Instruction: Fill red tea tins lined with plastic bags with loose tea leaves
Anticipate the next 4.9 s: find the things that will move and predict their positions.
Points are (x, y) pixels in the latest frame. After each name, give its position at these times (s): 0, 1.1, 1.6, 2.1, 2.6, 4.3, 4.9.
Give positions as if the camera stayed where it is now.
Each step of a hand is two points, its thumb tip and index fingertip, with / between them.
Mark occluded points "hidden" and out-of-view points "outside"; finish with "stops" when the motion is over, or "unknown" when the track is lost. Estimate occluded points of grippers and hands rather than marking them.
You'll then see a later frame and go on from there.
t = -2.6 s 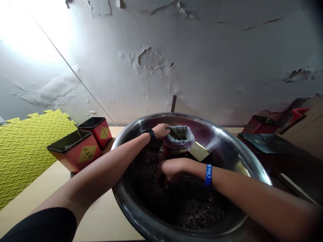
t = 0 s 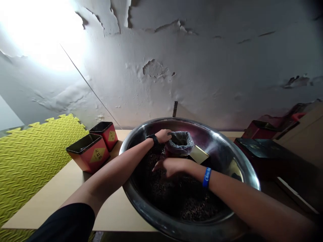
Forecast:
left hand: (170, 136)/(172, 134) (171, 135)/(172, 136) (170, 136)/(173, 136) (170, 136)/(173, 136) (171, 136)/(172, 137) (164, 132)/(166, 134) (167, 133)/(169, 134)
right hand: (164, 181)/(156, 173) (176, 139)/(175, 136) (171, 189)/(157, 178) (168, 180)/(160, 181) (178, 138)/(175, 136) (199, 164)/(198, 156) (190, 172)/(180, 165)

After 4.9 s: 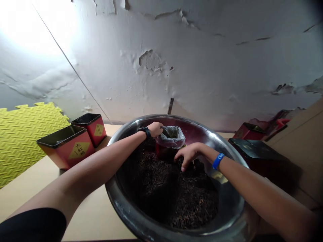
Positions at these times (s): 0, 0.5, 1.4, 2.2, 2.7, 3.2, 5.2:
right hand: (184, 172)/(173, 164) (173, 133)/(170, 131) (179, 188)/(170, 183) (173, 138)/(169, 137) (191, 218)/(172, 195) (175, 161)/(169, 162) (173, 193)/(162, 188)

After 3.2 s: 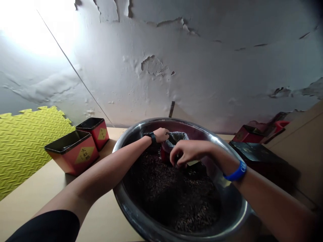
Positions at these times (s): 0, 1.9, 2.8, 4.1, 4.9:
right hand: (180, 166)/(175, 168) (178, 197)/(166, 192) (167, 192)/(156, 179) (166, 155)/(163, 154) (166, 181)/(155, 175)

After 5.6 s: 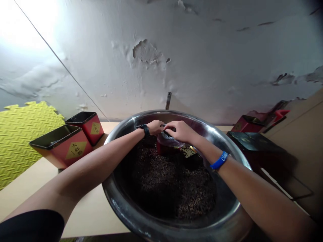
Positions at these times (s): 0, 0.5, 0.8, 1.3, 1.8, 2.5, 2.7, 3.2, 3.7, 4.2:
red tea tin lined with a plastic bag: (169, 143) (171, 140) (171, 140) (168, 144) (167, 144) (171, 139) (172, 135) (167, 143) (171, 140) (171, 134)

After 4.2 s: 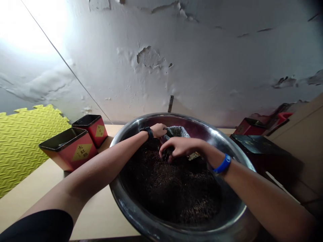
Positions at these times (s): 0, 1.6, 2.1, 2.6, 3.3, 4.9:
red tea tin lined with a plastic bag: (175, 136) (174, 144) (176, 137) (174, 142) (172, 146) (175, 143)
right hand: (171, 163)/(161, 157) (173, 133)/(167, 129) (162, 158)/(159, 158) (170, 198)/(162, 193) (173, 135)/(171, 133) (175, 183)/(174, 179)

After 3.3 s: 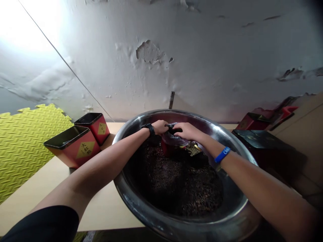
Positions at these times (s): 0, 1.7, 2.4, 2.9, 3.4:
red tea tin lined with a plastic bag: (174, 143) (176, 139) (176, 138) (177, 135) (174, 143)
right hand: (175, 132)/(172, 129) (178, 178)/(177, 174) (167, 191)/(155, 179) (170, 158)/(165, 158) (170, 134)/(167, 133)

